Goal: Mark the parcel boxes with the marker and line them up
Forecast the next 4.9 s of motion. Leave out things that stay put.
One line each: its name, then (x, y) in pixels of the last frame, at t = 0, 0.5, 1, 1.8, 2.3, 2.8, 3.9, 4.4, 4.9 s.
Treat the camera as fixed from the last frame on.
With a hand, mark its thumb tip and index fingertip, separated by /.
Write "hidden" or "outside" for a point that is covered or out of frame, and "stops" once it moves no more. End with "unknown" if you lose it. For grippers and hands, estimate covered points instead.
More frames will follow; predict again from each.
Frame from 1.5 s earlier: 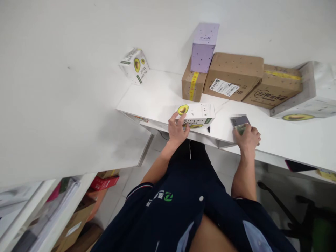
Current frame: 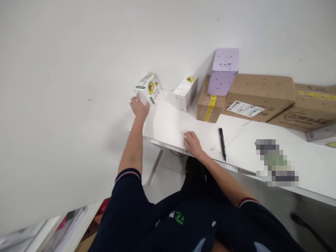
white avocado-print Super Meal box: (149, 89) (153, 87) (165, 129) (190, 141) (207, 150) (214, 152) (215, 149) (216, 148) (216, 144)
black marker: (223, 143) (223, 143) (223, 143) (225, 137) (238, 134) (262, 147) stops
left hand: (149, 102)/(140, 94) (152, 93)/(144, 86) (158, 138)/(147, 129) unknown
right hand: (185, 139)/(182, 135) (185, 139)/(182, 138) (191, 134)/(188, 131) (222, 142)/(225, 137) (231, 135)/(229, 132) (226, 148)/(226, 144) (225, 151)/(227, 146) (225, 152)/(226, 144) (225, 152)/(227, 146)

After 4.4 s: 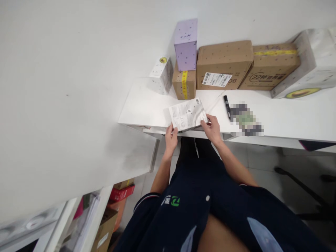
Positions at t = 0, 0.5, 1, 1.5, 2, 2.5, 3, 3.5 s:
black marker: (227, 107) (227, 107) (227, 107) (227, 107) (247, 100) (215, 93) (204, 95) (203, 96)
left hand: (176, 127)/(174, 121) (178, 130)/(174, 122) (178, 129)/(174, 122) (177, 125)/(175, 118) (187, 114)/(185, 110) (190, 117)/(187, 111) stops
right hand: (202, 121)/(203, 115) (203, 122)/(205, 117) (212, 117)/(211, 112) (227, 115)/(230, 112) (233, 98)/(233, 99) (196, 96)/(199, 96) (191, 103)/(192, 103) (190, 104)/(191, 104)

